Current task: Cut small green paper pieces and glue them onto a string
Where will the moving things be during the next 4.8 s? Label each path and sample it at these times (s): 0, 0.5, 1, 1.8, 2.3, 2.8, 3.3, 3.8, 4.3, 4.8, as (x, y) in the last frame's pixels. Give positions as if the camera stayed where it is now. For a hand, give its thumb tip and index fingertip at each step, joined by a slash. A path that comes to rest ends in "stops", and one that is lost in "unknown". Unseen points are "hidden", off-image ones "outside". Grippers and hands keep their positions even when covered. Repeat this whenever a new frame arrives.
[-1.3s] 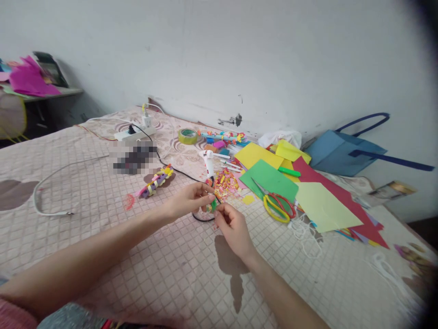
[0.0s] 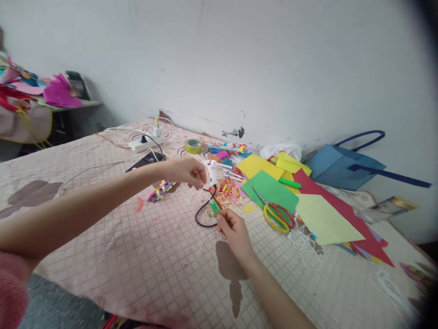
small folded green paper piece: (214, 207) (204, 186) (188, 151) (186, 181) (186, 191) (191, 185) stops
left hand: (202, 188)/(205, 186) (197, 165)/(201, 162) (189, 138)/(190, 136) (193, 156)/(199, 154) (187, 172)/(194, 169) (189, 163)/(191, 164) (195, 163)/(196, 169) (183, 153)/(180, 156) (161, 166)/(160, 160) (223, 208)/(222, 200)
right hand: (217, 215)/(216, 220) (214, 221)/(211, 228) unknown

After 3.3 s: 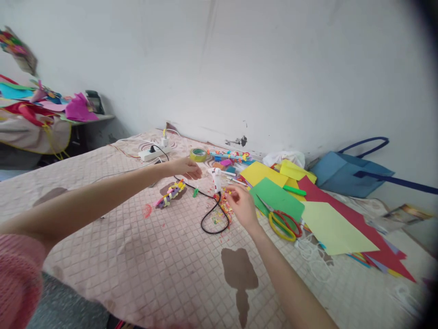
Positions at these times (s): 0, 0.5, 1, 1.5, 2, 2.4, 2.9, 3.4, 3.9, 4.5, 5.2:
left hand: (201, 171)/(201, 177) (190, 162)/(187, 165) (170, 174)/(169, 169) (228, 215)/(227, 207) (225, 211)/(218, 215) (222, 209)/(226, 207) (229, 227)/(235, 228) (232, 233)/(238, 236) (232, 232)/(238, 235) (230, 229)/(239, 227) (230, 231)/(239, 230)
right hand: (226, 195)/(224, 189) (197, 176)/(197, 181) (209, 181)/(204, 182) (240, 193)/(223, 197) (281, 203)/(280, 208) (285, 211)/(286, 212) (274, 210)/(272, 205) (258, 206)/(258, 200) (257, 207)/(256, 201) (260, 206)/(260, 202) (256, 207)/(255, 201)

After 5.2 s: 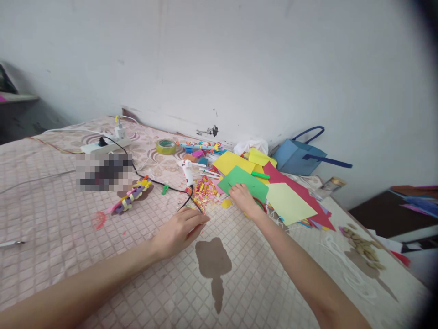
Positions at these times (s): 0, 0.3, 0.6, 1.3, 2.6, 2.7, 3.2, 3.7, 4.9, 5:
green paper strip: hidden (236, 195) (202, 208) (221, 212) (212, 210) (212, 211) (213, 209) stops
left hand: (202, 225)/(211, 222) (202, 223)/(210, 212) (202, 219)/(206, 212) (210, 230)/(207, 229) (208, 222)/(200, 228) (208, 222)/(201, 227) (208, 222)/(200, 228) (208, 225)/(203, 234) stops
right hand: (228, 196)/(227, 190) (233, 194)/(229, 193) (210, 227)/(204, 224) (210, 213)/(204, 218) (209, 216)/(209, 224) (209, 216)/(209, 224) (211, 215)/(210, 225) (211, 215)/(212, 224) stops

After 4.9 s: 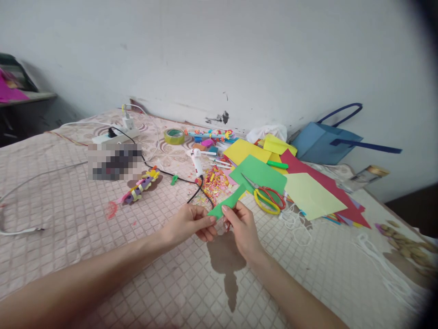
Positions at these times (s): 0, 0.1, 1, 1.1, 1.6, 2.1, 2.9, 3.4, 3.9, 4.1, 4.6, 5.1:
green paper strip: (227, 203) (227, 202) (234, 206) (232, 208) (231, 240) (224, 237) (211, 222) (199, 210) (187, 202) (185, 198) (182, 194) (183, 195)
red and yellow scissors: (262, 196) (262, 196) (262, 196) (262, 196) (262, 196) (262, 196) (262, 196) (264, 192) (248, 211) (225, 232) (221, 232) (220, 233)
left hand: (220, 218)/(214, 229) (219, 217)/(213, 228) (217, 212)/(212, 221) (214, 206)/(210, 216) (217, 221)/(209, 229) (214, 205)/(210, 214) (215, 207)/(206, 212) (211, 195)/(206, 199) (199, 186)/(199, 186) (196, 182)/(196, 183) stops
right hand: (224, 207)/(226, 214) (224, 206)/(226, 214) (225, 205)/(225, 213) (225, 205)/(224, 213) (223, 220)/(220, 221) (214, 218)/(221, 225) (230, 210)/(229, 210) (264, 193)/(272, 189) (258, 212)/(234, 220) (237, 226)/(205, 243) (230, 217)/(202, 249) (231, 215)/(203, 250)

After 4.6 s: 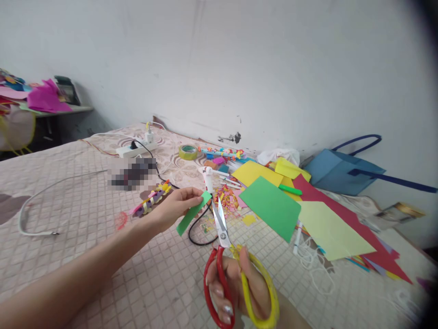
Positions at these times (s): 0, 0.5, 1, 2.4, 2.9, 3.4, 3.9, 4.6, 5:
green paper strip: (193, 213) (194, 214) (193, 218) (187, 216) (204, 247) (246, 213) hidden hidden hidden
small green paper square: hidden hidden hidden hidden hidden (215, 221) (219, 228) (227, 241) (224, 235)
red and yellow scissors: (231, 263) (231, 264) (231, 264) (227, 267) (242, 242) (282, 214) (280, 214) (275, 217) (275, 217)
left hand: (205, 199)/(205, 199) (205, 200)/(206, 201) (208, 210)/(207, 209) (202, 212)/(201, 210) (221, 233)/(216, 231) (218, 220)/(211, 222) (222, 227)/(213, 229) (225, 244)/(225, 245) (225, 238)/(219, 238)
right hand: (242, 247)/(210, 281) (243, 244)/(212, 282) (242, 247)/(213, 284) (238, 251)/(220, 286) (222, 244)/(225, 244) (263, 210)/(270, 218) (277, 217)/(283, 211) (233, 228)/(227, 238) (230, 231)/(229, 239)

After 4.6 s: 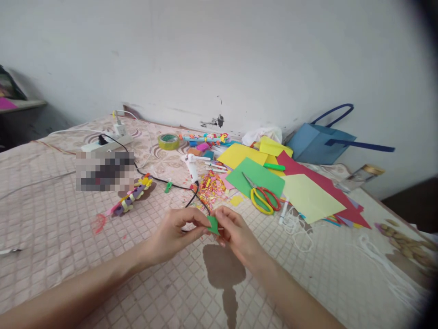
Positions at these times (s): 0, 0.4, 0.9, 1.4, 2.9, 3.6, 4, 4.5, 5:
small green paper square: (212, 225) (209, 220) (208, 220) (210, 248) (211, 221) (213, 216) (216, 215) (224, 204) (224, 204)
left hand: (209, 228)/(210, 229) (210, 222)/(205, 223) (209, 221)/(205, 218) (215, 238)/(212, 227) (199, 206)/(200, 195) (196, 201)/(201, 195) (194, 195)/(201, 201) (193, 196)/(198, 193) (180, 204)/(184, 210)
right hand: (217, 212)/(213, 222) (214, 215)/(215, 222) (224, 207)/(226, 222) (217, 215)/(220, 205) (219, 225)/(220, 228) (218, 219)/(221, 223) (224, 214)/(223, 217) (233, 202)/(232, 204) (229, 206)/(229, 207)

